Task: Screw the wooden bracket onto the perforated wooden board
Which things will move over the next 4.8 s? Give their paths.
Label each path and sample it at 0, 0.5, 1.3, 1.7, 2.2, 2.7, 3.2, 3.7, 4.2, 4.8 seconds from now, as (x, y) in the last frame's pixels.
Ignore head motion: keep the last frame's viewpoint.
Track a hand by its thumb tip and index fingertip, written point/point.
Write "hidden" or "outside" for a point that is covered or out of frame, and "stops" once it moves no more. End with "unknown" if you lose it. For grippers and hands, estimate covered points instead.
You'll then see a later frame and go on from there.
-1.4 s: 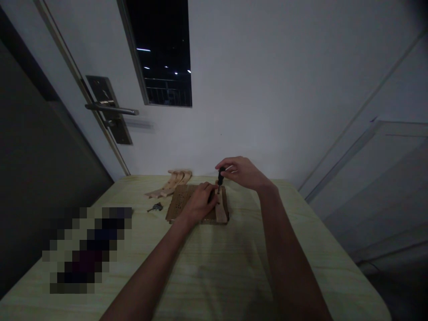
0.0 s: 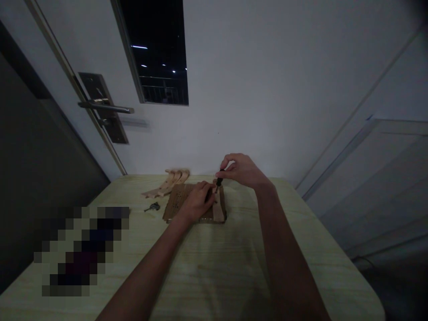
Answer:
right hand: (215, 175)/(223, 173) (217, 174)/(213, 174) (213, 177)/(214, 175) (220, 173)/(210, 171) (214, 177)/(216, 173) (218, 172)/(209, 174) (214, 174)/(212, 172) (215, 174)/(213, 173) (219, 171)/(210, 167) (220, 171)/(209, 169)

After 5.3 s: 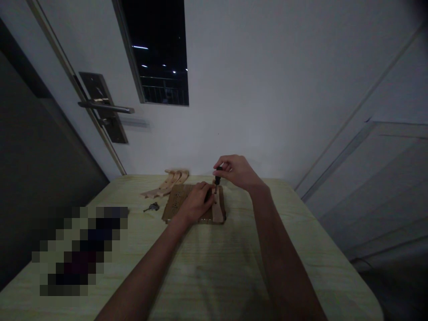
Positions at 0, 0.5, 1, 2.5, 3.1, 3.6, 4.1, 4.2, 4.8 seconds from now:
right hand: (214, 173)/(215, 171) (220, 172)/(211, 171) (216, 176)/(217, 176) (214, 175)/(217, 175) (215, 173)/(215, 173) (220, 173)/(211, 168) (215, 172)/(213, 170) (215, 172)/(213, 170) (222, 171)/(211, 169)

